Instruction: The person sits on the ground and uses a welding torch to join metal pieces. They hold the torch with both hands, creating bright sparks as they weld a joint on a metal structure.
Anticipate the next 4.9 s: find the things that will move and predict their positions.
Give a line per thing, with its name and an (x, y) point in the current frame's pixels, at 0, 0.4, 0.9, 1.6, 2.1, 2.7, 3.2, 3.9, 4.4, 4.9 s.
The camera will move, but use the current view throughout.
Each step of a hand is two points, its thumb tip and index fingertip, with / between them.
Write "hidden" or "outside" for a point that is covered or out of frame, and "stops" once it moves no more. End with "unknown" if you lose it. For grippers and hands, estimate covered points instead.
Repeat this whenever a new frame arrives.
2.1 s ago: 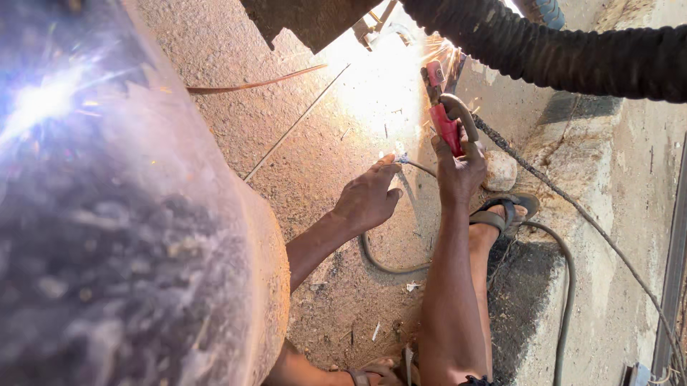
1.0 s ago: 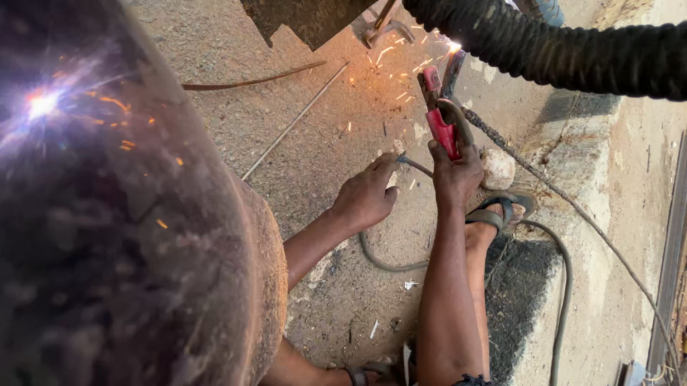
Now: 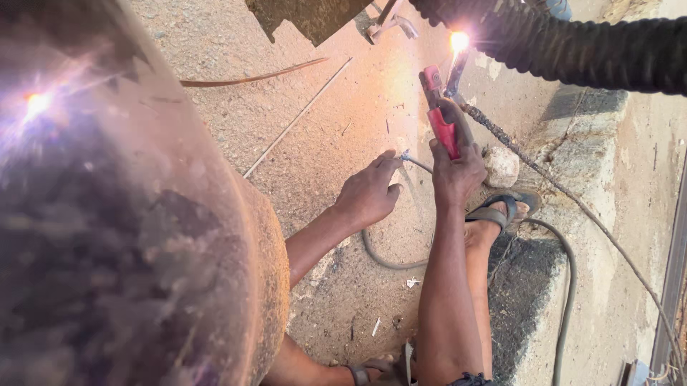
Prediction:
right hand: (434, 142)/(451, 146) (436, 143)/(450, 149) (431, 143)/(454, 138) (438, 141)/(457, 127) (430, 145)/(451, 140) (435, 142)/(451, 147) (433, 143)/(458, 133) (436, 144)/(451, 149) (432, 146)/(455, 139) (439, 144)/(456, 130)

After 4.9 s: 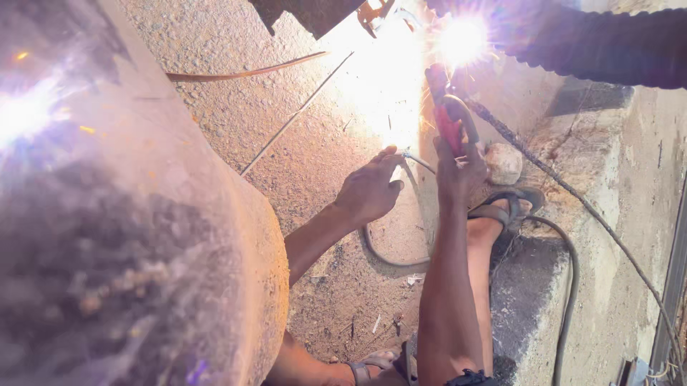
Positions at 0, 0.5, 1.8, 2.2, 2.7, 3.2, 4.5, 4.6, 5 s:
red welding electrode holder: (444, 112) (438, 114) (445, 159) (429, 161) (418, 131) (409, 113) stops
left hand: (399, 186)/(399, 160) (398, 184)/(397, 153) (374, 191)/(376, 166) (358, 203)/(358, 177) (357, 194)/(356, 166) (357, 186)/(354, 160) stops
right hand: (441, 140)/(459, 126) (433, 142)/(457, 139) (431, 167)/(453, 154) (416, 165)/(436, 154) (409, 148)/(430, 133) (406, 143)/(422, 136) (406, 143)/(421, 129) (406, 145)/(420, 130) (404, 146)/(424, 125)

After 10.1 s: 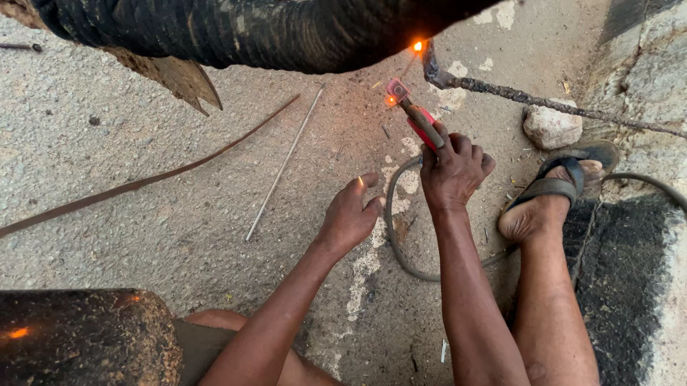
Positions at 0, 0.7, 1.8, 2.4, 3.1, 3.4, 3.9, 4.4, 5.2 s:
red welding electrode holder: (415, 115) (429, 120) (460, 108) (449, 96) (446, 95) (452, 93) (456, 98) (450, 101) (456, 95)
left hand: (382, 201)/(372, 177) (387, 188)/(382, 163) (451, 201)/(435, 149) (442, 200)/(428, 151) (441, 197)/(427, 149) (441, 195)/(425, 147) (437, 195)/(425, 148) (438, 193)/(421, 145) (437, 191)/(419, 146)
right hand: (425, 146)/(436, 123) (443, 154)/(458, 132) (466, 128)/(480, 103) (460, 129)/(477, 112) (460, 129)/(474, 102) (462, 126)/(483, 110) (462, 114)/(474, 93) (462, 133)/(479, 110) (465, 128)/(483, 113)

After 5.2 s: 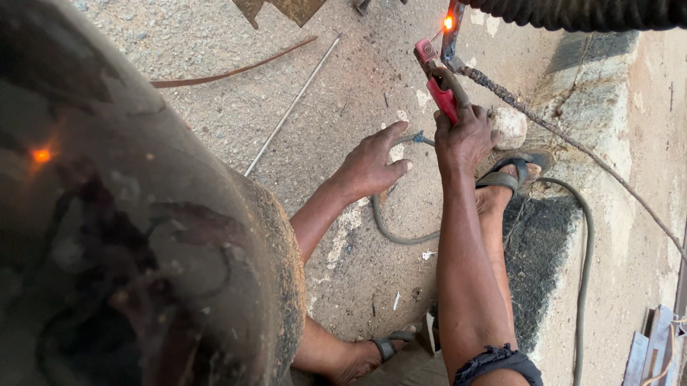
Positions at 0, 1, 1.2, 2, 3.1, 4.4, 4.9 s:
right hand: (438, 115)/(454, 106) (438, 117)/(457, 96) (439, 121)/(458, 101) (439, 120)/(455, 90) (440, 114)/(457, 98) (443, 108)/(459, 93) (436, 114)/(457, 102)

